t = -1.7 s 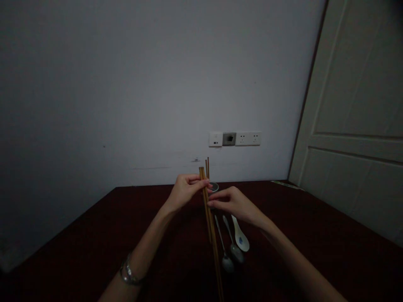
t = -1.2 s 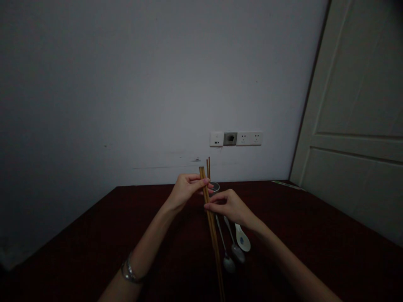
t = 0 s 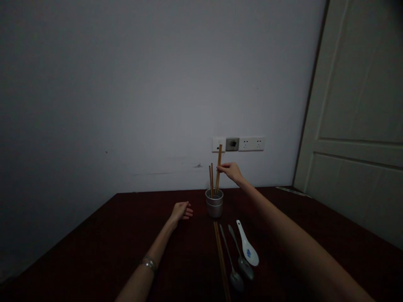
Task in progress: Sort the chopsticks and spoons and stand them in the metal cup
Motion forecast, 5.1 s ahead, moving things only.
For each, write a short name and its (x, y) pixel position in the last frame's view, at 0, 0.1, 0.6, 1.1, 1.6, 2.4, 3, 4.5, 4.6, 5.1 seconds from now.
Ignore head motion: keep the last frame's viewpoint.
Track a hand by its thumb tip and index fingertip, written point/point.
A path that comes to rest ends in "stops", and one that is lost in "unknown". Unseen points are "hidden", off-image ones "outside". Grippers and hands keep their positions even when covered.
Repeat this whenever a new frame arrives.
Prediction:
pair of wooden chopsticks: (219, 170) (217, 173) (216, 182) stops
pair of wooden chopsticks: (222, 260) (222, 260) (222, 260) (222, 260) (222, 260) (222, 260) (222, 260) (222, 260) (222, 260) (242, 283)
left hand: (189, 200)/(191, 205) (189, 203)/(192, 208) (190, 206)/(193, 210) (190, 207)/(193, 211) (191, 207)/(193, 210) (190, 207)/(193, 211) (190, 208)/(193, 211) (220, 234)/(212, 233) (220, 235)/(213, 234) (224, 235)/(217, 235)
right hand: (217, 167)/(217, 169) (216, 170)/(216, 172) (214, 181)/(215, 183) (214, 184)/(214, 186) (214, 185)/(213, 187) (213, 188)/(213, 188) (241, 197)/(240, 199) (255, 220)/(252, 214) stops

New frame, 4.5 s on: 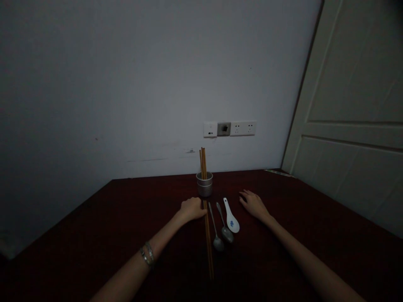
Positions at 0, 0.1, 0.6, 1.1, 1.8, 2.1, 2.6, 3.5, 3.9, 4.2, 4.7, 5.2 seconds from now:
pair of wooden chopsticks: (208, 237) (208, 237) (209, 239) (210, 240) (202, 219) (197, 211) (193, 203) (204, 197) (205, 200) (205, 197) (212, 211) (212, 216)
left hand: (206, 210)/(201, 210) (207, 211)/(201, 211) (211, 211)/(205, 211) (209, 211)/(206, 210) (202, 190)/(199, 193) (198, 179)/(194, 184) (195, 175)/(192, 181) (207, 176)/(202, 169) (207, 177)/(211, 177) (208, 179)/(212, 178) (218, 191)/(222, 193) (219, 193)/(223, 196)
right hand: (241, 198)/(239, 193) (241, 198)/(239, 193) (240, 198)/(240, 193) (241, 198)/(240, 193) (241, 199)/(240, 193) (243, 192)/(241, 189) (194, 206)/(187, 192) (202, 199)/(197, 201) (204, 201)/(198, 202) (214, 189)/(208, 189) (218, 181)/(210, 170) (215, 180)/(209, 175)

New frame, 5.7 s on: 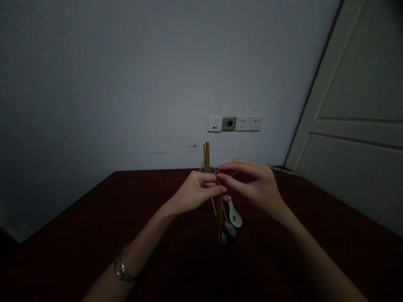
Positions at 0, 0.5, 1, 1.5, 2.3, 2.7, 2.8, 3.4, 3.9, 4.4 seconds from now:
pair of wooden chopsticks: (220, 212) (206, 194) (207, 195) (207, 192) (217, 159) (215, 146) (214, 148) (212, 160) stops
left hand: (228, 190)/(231, 193) (210, 169)/(212, 169) (212, 171)/(214, 172) (215, 170)/(216, 171) (187, 167)/(190, 171) (187, 181)/(189, 185) stops
right hand: (223, 177)/(216, 171) (213, 190)/(206, 185) (205, 198)/(209, 198) (205, 195)/(209, 196) (216, 158)/(217, 159) (212, 143)/(215, 145) (212, 146)/(214, 148) (210, 159)/(212, 161) (210, 163)/(211, 165) (209, 163)/(211, 165)

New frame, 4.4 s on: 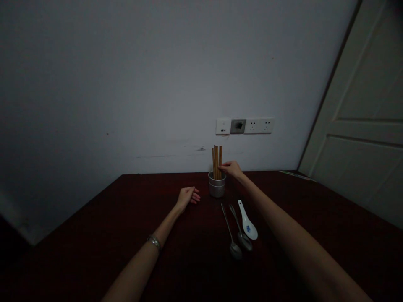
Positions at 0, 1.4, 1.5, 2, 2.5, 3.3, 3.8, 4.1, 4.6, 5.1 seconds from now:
slim round metal spoon: (229, 231) (229, 231) (229, 231) (229, 231) (229, 231) (229, 231) (230, 230) (230, 231) (229, 230) (233, 204)
left hand: (195, 186)/(198, 192) (196, 187)/(198, 193) (196, 186)/(198, 193) (198, 189)/(200, 195) (202, 191)/(203, 195) (224, 225)/(235, 227) (226, 230)/(233, 230) (226, 231)/(231, 230) (225, 230)/(228, 231) (231, 205)/(235, 204)
right hand: (218, 167)/(220, 169) (226, 172)/(226, 172) (231, 174)/(230, 174) (253, 191)/(251, 193) stops

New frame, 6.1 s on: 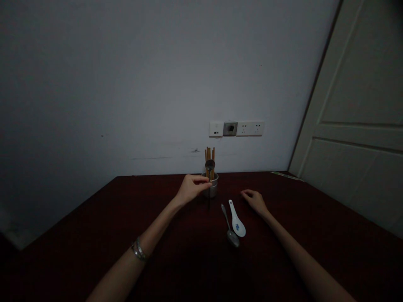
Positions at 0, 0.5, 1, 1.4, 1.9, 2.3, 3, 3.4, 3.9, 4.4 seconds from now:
slim round metal spoon: (210, 183) (211, 184) (213, 187) (214, 189) (215, 188) (222, 180) (212, 158) (208, 168) (207, 172) (207, 173)
left hand: (212, 184)/(212, 182) (214, 187)/(214, 185) (216, 189)/(216, 188) (217, 191)/(217, 190) (217, 192)/(215, 188) (201, 182)/(202, 188) (191, 186)/(192, 193) (193, 188)/(194, 195) stops
right hand: (242, 193)/(240, 194) (226, 178)/(223, 178) (216, 182)/(214, 183) (216, 183)/(214, 184) (217, 182)/(215, 184) (223, 173)/(222, 175) (213, 152)/(213, 154) (208, 163)/(209, 165) (206, 168)/(207, 169) (206, 170)/(207, 171)

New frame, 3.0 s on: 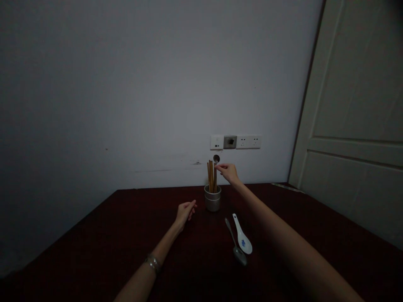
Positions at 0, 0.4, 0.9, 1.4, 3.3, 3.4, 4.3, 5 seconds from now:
slim round metal spoon: (215, 172) (212, 181) (210, 185) stops
left hand: (195, 200)/(196, 207) (197, 202)/(198, 209) (198, 202)/(198, 210) (198, 202)/(198, 211) (199, 205)/(199, 212) (200, 205)/(200, 212) (200, 208)/(199, 217) (229, 236)/(234, 235)
right hand: (215, 166)/(215, 168) (211, 176)/(212, 178) (209, 181)/(210, 181) (209, 183)/(210, 184) (228, 184)/(227, 185) unknown

